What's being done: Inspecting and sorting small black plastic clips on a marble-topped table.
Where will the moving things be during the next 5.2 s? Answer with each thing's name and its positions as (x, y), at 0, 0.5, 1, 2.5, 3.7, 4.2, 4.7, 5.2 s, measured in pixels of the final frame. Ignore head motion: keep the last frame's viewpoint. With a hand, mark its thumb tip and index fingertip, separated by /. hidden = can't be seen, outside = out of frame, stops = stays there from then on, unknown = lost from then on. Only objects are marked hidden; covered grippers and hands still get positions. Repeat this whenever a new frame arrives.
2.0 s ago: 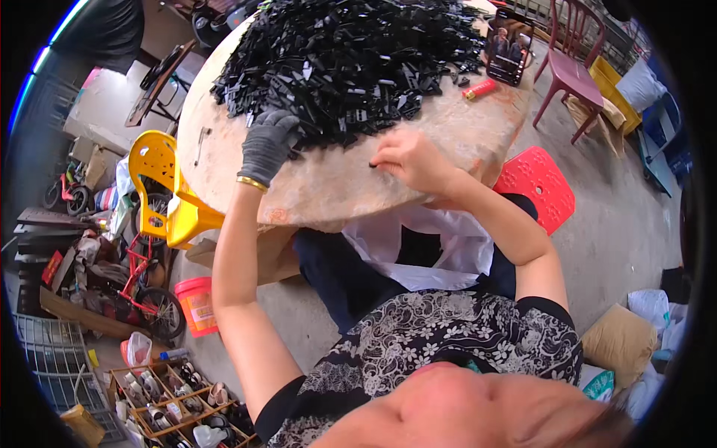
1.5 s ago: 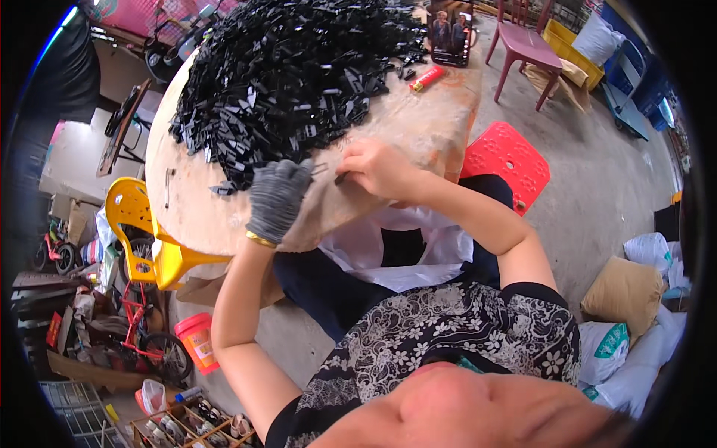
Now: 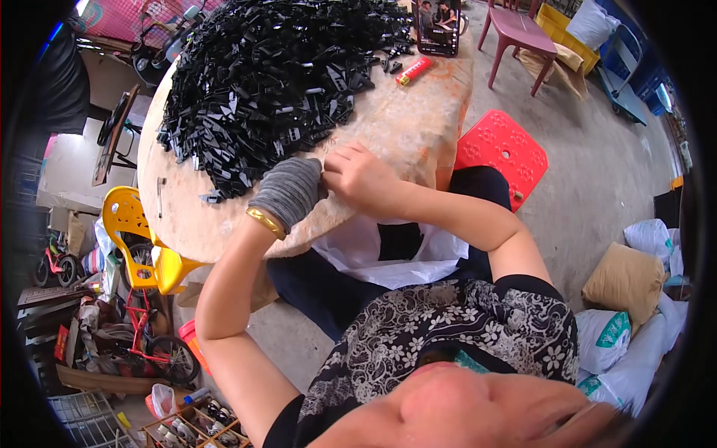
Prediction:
small black plastic clip: (334, 191) (339, 208) (343, 225) hidden hidden hidden hidden hidden
left hand: (324, 191)/(313, 179) (327, 188)/(317, 173) (347, 245)/(337, 190) (290, 184)/(274, 192) (293, 206)/(290, 191) (292, 200)/(289, 192) (307, 191)/(294, 181) (310, 195)/(295, 184)
right hand: (335, 189)/(330, 182) (335, 184)/(334, 179) (364, 220)/(346, 205) (317, 179)/(310, 173) (320, 185)/(314, 182) (318, 187)/(310, 182) (310, 190)/(317, 181) (308, 193)/(313, 184)

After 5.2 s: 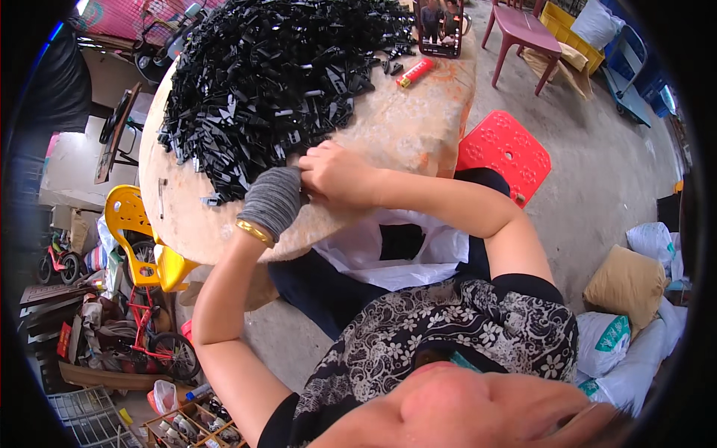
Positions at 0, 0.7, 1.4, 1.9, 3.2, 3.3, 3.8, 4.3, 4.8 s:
left hand: (310, 198)/(296, 187) (325, 218)/(307, 170) (377, 249)/(372, 233) (298, 183)/(285, 177) (295, 202)/(291, 184) (294, 199)/(290, 181) (299, 196)/(293, 184) (306, 185)/(296, 174) (312, 179)/(306, 161)
right hand: (308, 197)/(313, 187) (323, 212)/(312, 196) (318, 161)/(310, 154) (321, 182)/(310, 176) (324, 180)/(314, 176) (323, 181)/(313, 177) (322, 183)/(316, 178) (313, 184)/(312, 176) (318, 178)/(317, 173)

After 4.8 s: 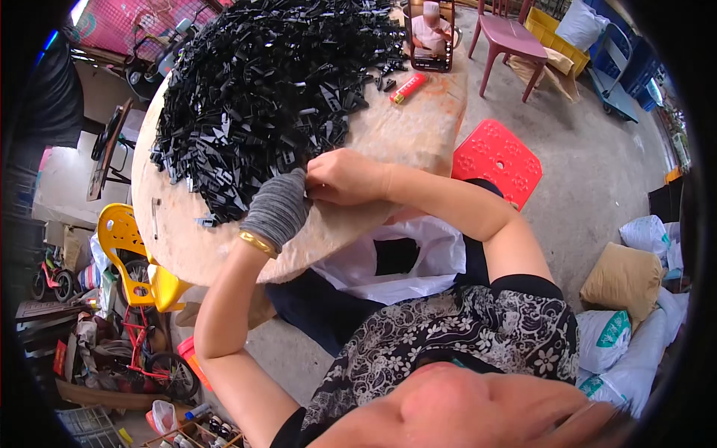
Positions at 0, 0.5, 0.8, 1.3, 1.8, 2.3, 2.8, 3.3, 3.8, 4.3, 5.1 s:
small black plastic clip: hidden hidden hidden hidden hidden (311, 185) (322, 200) stops
left hand: (307, 198)/(301, 180) (310, 198)/(308, 153) (317, 211)/(301, 166) (372, 260)/(380, 236) (291, 227)/(286, 209) (242, 207)/(238, 195) (304, 210)/(306, 191) (301, 199)/(298, 186) (328, 191)/(297, 160) (301, 212)/(302, 196) (312, 204)/(305, 200)
right hand: (313, 197)/(312, 192) (319, 194)/(318, 187) (317, 201)/(306, 190) (318, 165)/(316, 161) (312, 175)/(316, 163) (321, 189)/(320, 181) (332, 196)/(325, 192) (335, 199)/(313, 188) (335, 198)/(312, 183) (335, 199)/(327, 192) (332, 201)/(324, 192)

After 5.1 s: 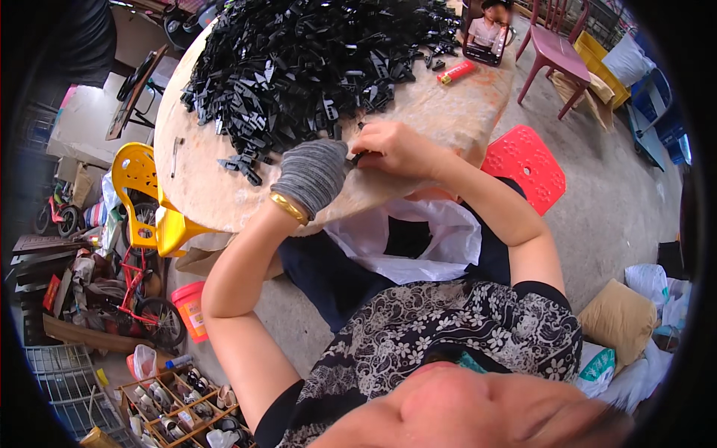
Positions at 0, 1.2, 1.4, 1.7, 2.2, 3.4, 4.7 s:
small black plastic clip: (357, 158) (353, 150) (353, 172) (372, 181) hidden hidden hidden
small black plastic clip: hidden hidden hidden (366, 129) (361, 138) (355, 156) (357, 153)
black pronged plastic piece: hidden hidden hidden hidden hidden (335, 151) (348, 157)
left hand: (342, 165)/(335, 160) (351, 166)/(348, 141) (357, 186)/(351, 130) (364, 198)/(363, 159) (327, 201)/(326, 186) (327, 164)/(327, 151) (350, 157)/(337, 153)
right hand: (363, 165)/(357, 154) (365, 165)/(360, 157) (365, 172)/(352, 156) (375, 168)/(361, 158) (371, 142)/(364, 134) (364, 158)/(359, 151) (366, 154)/(369, 146)

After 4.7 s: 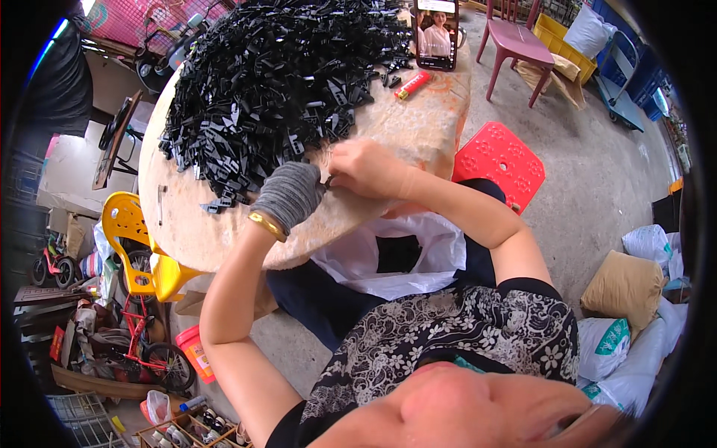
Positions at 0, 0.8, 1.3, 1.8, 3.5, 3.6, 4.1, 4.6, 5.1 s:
small black plastic clip: (328, 181) (335, 190) (345, 236) (354, 281) (354, 281) (354, 281) (354, 281) (354, 281) hidden
small black plastic clip: hidden hidden hidden hidden (328, 191) (328, 190) (343, 208) (359, 227) (375, 246)
left hand: (322, 186)/(310, 184) (327, 197)/(328, 169) (385, 258)/(377, 216) (249, 194)/(240, 196) (310, 213)/(311, 198) (314, 212)/(310, 200) (326, 201)/(313, 192) (333, 211)/(328, 164) (367, 296)/(372, 280)
right hand: (336, 181)/(338, 173) (349, 196)/(337, 181) (353, 175)/(334, 174) (315, 165)/(310, 159) (339, 190)/(316, 181) (338, 190)/(321, 180) (337, 198)/(340, 191) (340, 201)/(331, 190) (386, 245)/(382, 234)

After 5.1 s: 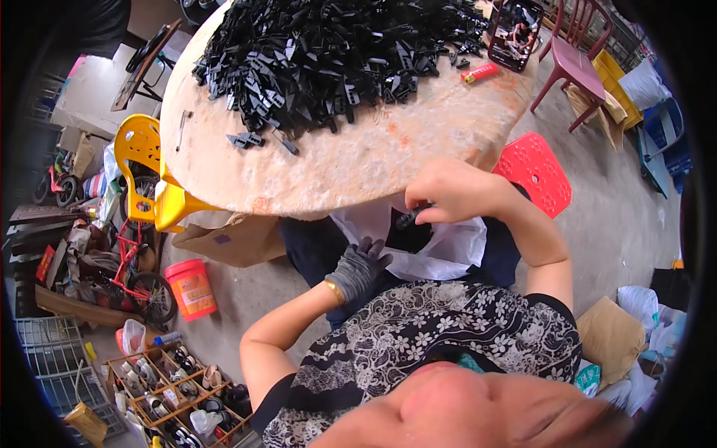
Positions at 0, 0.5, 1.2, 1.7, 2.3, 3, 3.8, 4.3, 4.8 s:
small black plastic clip: hidden hidden (390, 131) (383, 144) (387, 150) (373, 150) (382, 155) (375, 166) (367, 177)
left hand: (377, 267)/(386, 253) (398, 241)/(401, 209) (349, 108)/(337, 94) (345, 151)/(351, 127) (356, 167)/(355, 151) (375, 163)/(363, 152) (379, 163)/(372, 145) (382, 182)/(385, 130) (356, 161)/(353, 135)
right hand: (419, 220)/(418, 209) (372, 107)/(359, 91) (400, 135)/(384, 125) (392, 149)/(388, 141) (394, 155)/(387, 142) (386, 159)/(382, 148) (393, 160)/(391, 151) (390, 174)/(392, 158) (369, 129)/(367, 114)

